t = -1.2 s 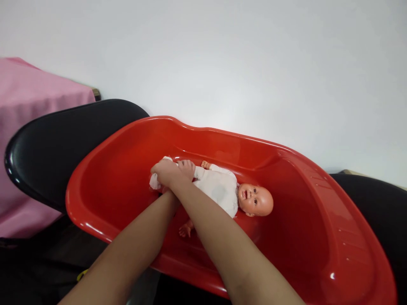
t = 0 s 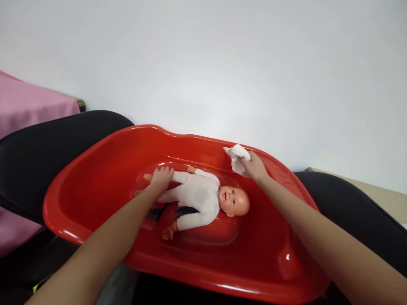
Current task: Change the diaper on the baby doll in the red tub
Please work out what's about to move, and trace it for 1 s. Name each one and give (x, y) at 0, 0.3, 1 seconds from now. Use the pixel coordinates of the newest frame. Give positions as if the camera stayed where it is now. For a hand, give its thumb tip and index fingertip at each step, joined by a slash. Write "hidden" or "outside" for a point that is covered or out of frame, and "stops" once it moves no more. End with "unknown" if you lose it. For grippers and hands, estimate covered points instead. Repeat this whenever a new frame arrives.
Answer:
left hand: (170, 177)/(172, 175) (169, 180)/(170, 177) (185, 172)/(187, 173)

